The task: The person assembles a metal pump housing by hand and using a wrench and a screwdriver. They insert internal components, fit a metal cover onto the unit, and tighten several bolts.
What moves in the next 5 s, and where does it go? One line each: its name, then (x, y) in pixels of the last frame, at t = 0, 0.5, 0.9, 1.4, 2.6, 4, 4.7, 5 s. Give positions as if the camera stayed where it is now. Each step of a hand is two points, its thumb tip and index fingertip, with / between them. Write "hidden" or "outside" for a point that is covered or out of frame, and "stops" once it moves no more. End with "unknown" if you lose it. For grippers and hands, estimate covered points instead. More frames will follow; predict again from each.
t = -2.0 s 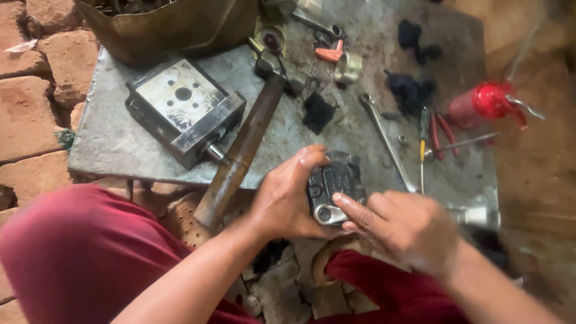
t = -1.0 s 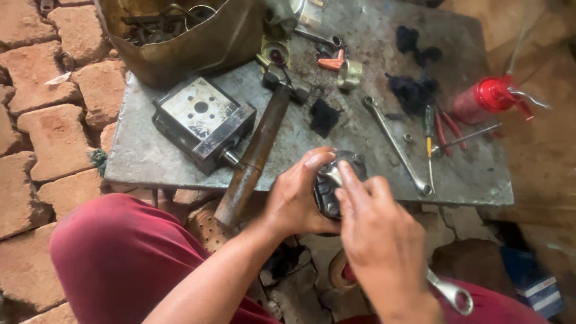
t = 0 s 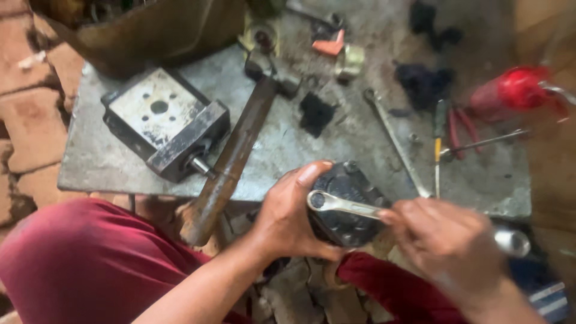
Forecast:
large silver double-ended ring wrench: (416, 221) (414, 234) (415, 227) (422, 152) (458, 232) (411, 258) (462, 231) (439, 145)
left hand: (345, 246)/(324, 160) (381, 232)/(308, 178) (359, 217)/(308, 169) (357, 230)/(338, 164) (351, 216)/(343, 153) (349, 207)/(347, 151) (345, 208)/(346, 151) (344, 211)/(346, 152)
right hand: (384, 210)/(401, 215) (382, 231)/(400, 232) (381, 224)/(402, 222) (386, 165)/(426, 159) (427, 211)/(448, 232) (396, 268)/(410, 209) (441, 236)/(435, 191) (449, 153)/(453, 136)

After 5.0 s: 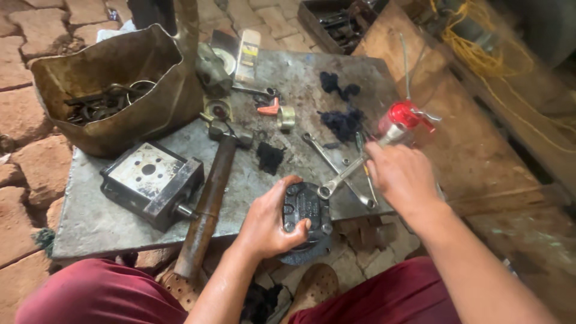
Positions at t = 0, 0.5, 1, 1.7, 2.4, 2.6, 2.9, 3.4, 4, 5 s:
dark metal pump housing with bolted cover: (306, 213) (304, 228) (306, 208) (308, 215) (311, 215) (309, 215) (307, 214) (306, 212) (303, 214) (301, 215)
large silver double-ended ring wrench: (362, 161) (264, 160) (241, 251) (222, 234) (361, 234) (356, 181) (354, 146) (384, 201) (397, 241) (291, 136)
left hand: (305, 223)/(296, 179) (305, 224)/(294, 186) (291, 213)/(288, 186) (307, 223)/(287, 184) (313, 225)/(300, 185) (313, 224)/(298, 183) (310, 222)/(294, 179) (318, 240)/(292, 178) (317, 244)/(288, 180) (327, 244)/(281, 186)
right hand: (370, 165)/(369, 153) (277, 172)/(268, 147) (261, 227)/(244, 207) (243, 229)/(244, 210) (372, 221)/(355, 218) (373, 161)/(354, 164) (361, 114)/(344, 117) (402, 177)/(390, 182) (416, 230)/(408, 226) (297, 138)/(283, 134)

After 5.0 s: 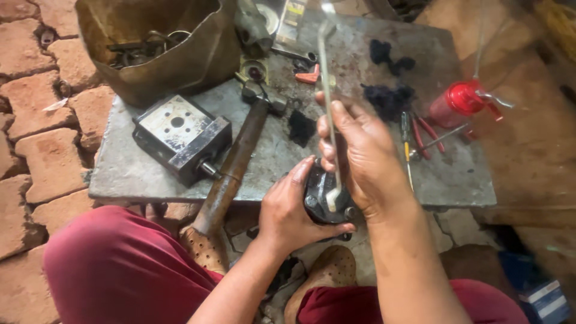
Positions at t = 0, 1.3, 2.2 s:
large silver double-ended ring wrench: (328, 103) (388, 225) (451, 159)
right hand: (334, 107)/(318, 102) (403, 216)/(377, 221) (439, 158)/(453, 166)

